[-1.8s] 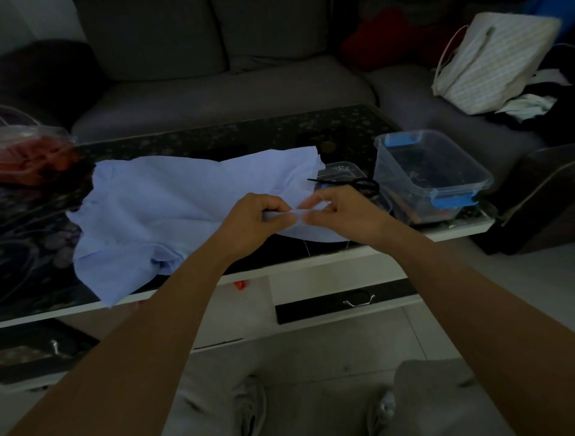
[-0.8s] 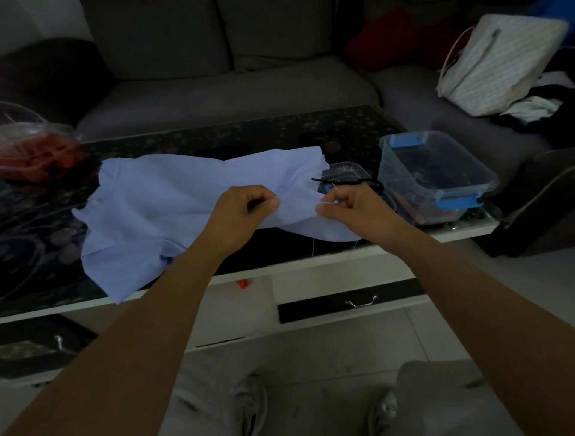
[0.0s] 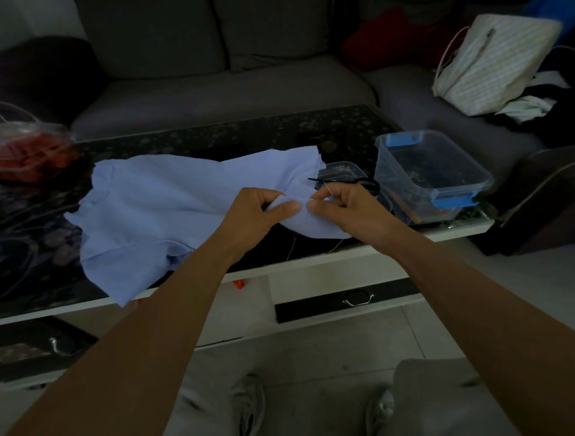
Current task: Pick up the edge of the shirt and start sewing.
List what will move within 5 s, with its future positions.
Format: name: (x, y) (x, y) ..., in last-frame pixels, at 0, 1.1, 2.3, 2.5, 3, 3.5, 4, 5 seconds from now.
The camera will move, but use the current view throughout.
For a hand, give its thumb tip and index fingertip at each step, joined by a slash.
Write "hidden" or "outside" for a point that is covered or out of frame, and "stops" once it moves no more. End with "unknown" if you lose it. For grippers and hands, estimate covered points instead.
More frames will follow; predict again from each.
sewing needle with white thread: (328, 189) (315, 207) (311, 204) (311, 203) (307, 201) (304, 204) (307, 202) hidden
left hand: (296, 203)/(293, 215) (289, 192)/(297, 198) (291, 198)/(291, 210) (289, 197)/(290, 210) (289, 201)/(296, 212) (295, 202)/(302, 210) (303, 200)/(305, 201) (275, 191)/(280, 198)
right hand: (312, 201)/(308, 205) (322, 203)/(304, 201) (316, 208)/(309, 213) (318, 205)/(307, 208) (314, 204)/(307, 211) (307, 201)/(312, 212) (313, 196)/(304, 193) (319, 300)/(319, 306)

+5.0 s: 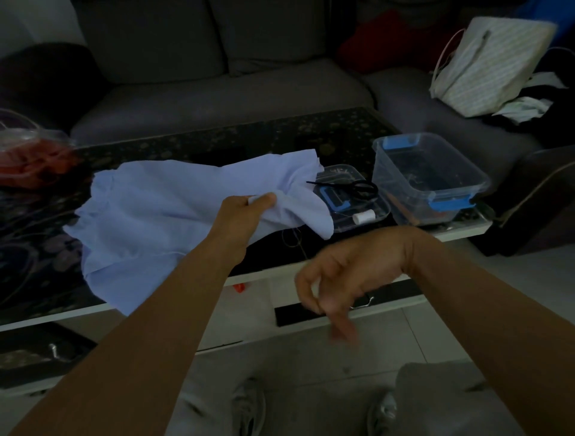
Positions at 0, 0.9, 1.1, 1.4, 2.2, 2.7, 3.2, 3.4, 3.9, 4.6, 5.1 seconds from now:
sewing needle with white thread: hidden (286, 239) (299, 265) (302, 201) (289, 266) (319, 184) (323, 199) (320, 195) (317, 211) (315, 216) (312, 212)
left hand: (273, 195)/(278, 202) (281, 194)/(290, 199) (280, 192)/(288, 196) (284, 193)/(295, 197) (283, 190)/(293, 193) (297, 197)/(300, 202) (292, 199)/(296, 199) (290, 198)/(296, 199) (288, 197)/(299, 204) (291, 205)/(295, 212) (290, 203)/(293, 211)
right hand: (316, 304)/(316, 311) (280, 252)/(283, 252) (294, 276)/(297, 275) (286, 205)/(299, 207) (283, 278)/(290, 280) (320, 195)/(311, 183) (314, 206)/(314, 209) (327, 202)/(316, 198) (323, 208)/(306, 208) (322, 222)/(312, 220) (319, 216)/(304, 210)

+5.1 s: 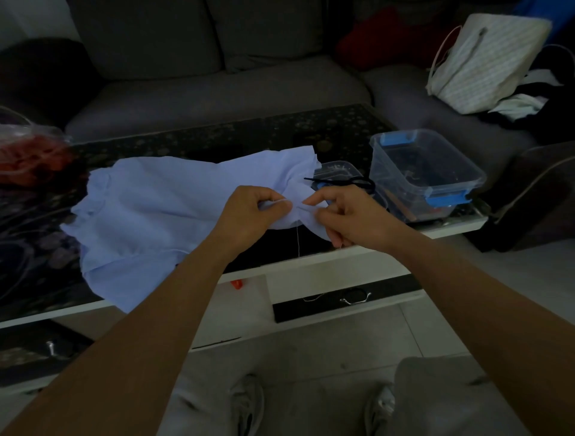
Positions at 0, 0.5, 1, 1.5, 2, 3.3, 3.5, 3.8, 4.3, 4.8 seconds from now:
sewing needle with white thread: (310, 208) (306, 207) (302, 205) (300, 198) hidden (296, 186) (292, 187) (301, 188) (294, 239) (298, 195)
left hand: (287, 199)/(290, 207) (289, 198)/(299, 207) (290, 203)/(300, 206) (294, 195)/(302, 201) (294, 193)/(299, 201) (280, 186)/(290, 188) (282, 187)/(292, 189) (282, 188)/(286, 187) (280, 184)/(285, 186) (283, 189)/(287, 188)
right hand: (316, 211)/(302, 206) (318, 206)/(305, 207) (307, 203)/(303, 210) (305, 200)/(297, 201) (304, 195)/(303, 187) (287, 194)/(298, 187) (285, 196)/(294, 187) (294, 190)/(298, 193) (288, 242)/(296, 242) (291, 195)/(298, 199)

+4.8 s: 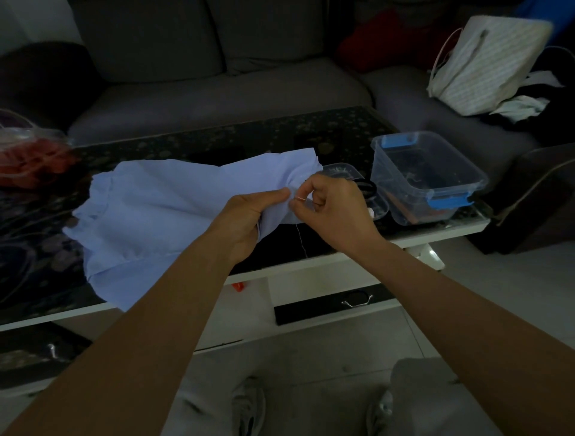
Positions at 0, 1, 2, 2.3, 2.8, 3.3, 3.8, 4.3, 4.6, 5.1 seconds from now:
sewing needle with white thread: (299, 198) (315, 186) (298, 212) (317, 185) (328, 207) (373, 172) (347, 168) (302, 211) (303, 211) (306, 216)
left hand: (284, 191)/(288, 191) (287, 195)/(291, 199) (287, 191)/(293, 197) (283, 197)/(297, 200) (264, 188)/(271, 194) (269, 192)/(272, 201) (277, 199)/(284, 199) (280, 199)/(289, 205) (279, 197)/(289, 205) (285, 203)/(293, 214)
right hand: (292, 198)/(299, 202) (328, 183)/(310, 186) (296, 221)/(299, 223) (320, 196)/(305, 181) (316, 214)/(325, 228) (343, 183)/(340, 188) (349, 175)/(341, 180) (309, 208)/(300, 209) (311, 208)/(298, 207) (313, 217)/(297, 190)

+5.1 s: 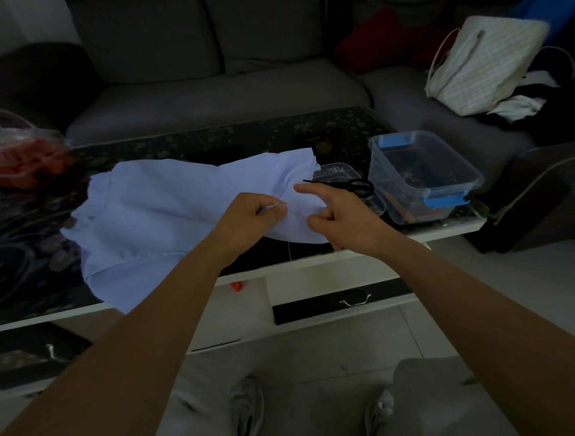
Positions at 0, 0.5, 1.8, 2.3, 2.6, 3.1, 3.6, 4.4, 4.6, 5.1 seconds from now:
sewing needle with white thread: (303, 216) (303, 214) (301, 208) (300, 207) (298, 207) (296, 205) (298, 204) (300, 284) (300, 313) (297, 189)
left hand: (283, 202)/(290, 213) (287, 206)/(284, 214) (284, 202)/(291, 205) (286, 202)/(295, 209) (289, 207)/(298, 212) (293, 205)/(300, 211) (295, 204)/(300, 207) (275, 199)/(282, 211) (271, 194)/(275, 199) (279, 195)/(288, 198)
right hand: (310, 216)/(294, 190) (310, 220)/(307, 222) (311, 208)/(299, 209) (312, 207)/(300, 209) (308, 208)/(300, 211) (298, 205)/(299, 212) (303, 205)/(295, 200) (283, 230)/(285, 233) (320, 320)/(318, 324) (287, 201)/(296, 198)

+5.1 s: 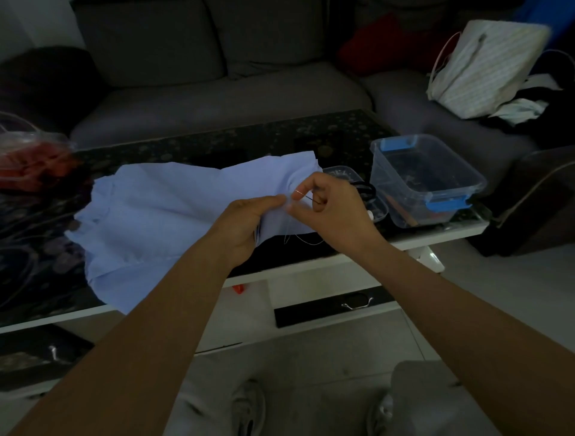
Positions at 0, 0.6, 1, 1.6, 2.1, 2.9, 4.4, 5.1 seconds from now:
sewing needle with white thread: (299, 192) (289, 267) (300, 207) (287, 254) (309, 187) (314, 191) (308, 208) (307, 213)
left hand: (282, 198)/(290, 201) (280, 197)/(286, 200) (280, 197)/(286, 201) (280, 194)/(287, 198) (290, 204)/(299, 205) (285, 198)/(276, 223) (284, 196)/(288, 207) (290, 201)/(295, 209)
right hand: (289, 205)/(298, 201) (282, 276)/(286, 278) (290, 211)/(300, 215) (282, 258)/(285, 259) (302, 196)/(306, 200) (303, 202)/(308, 206) (313, 205)/(301, 204) (311, 216)/(299, 197)

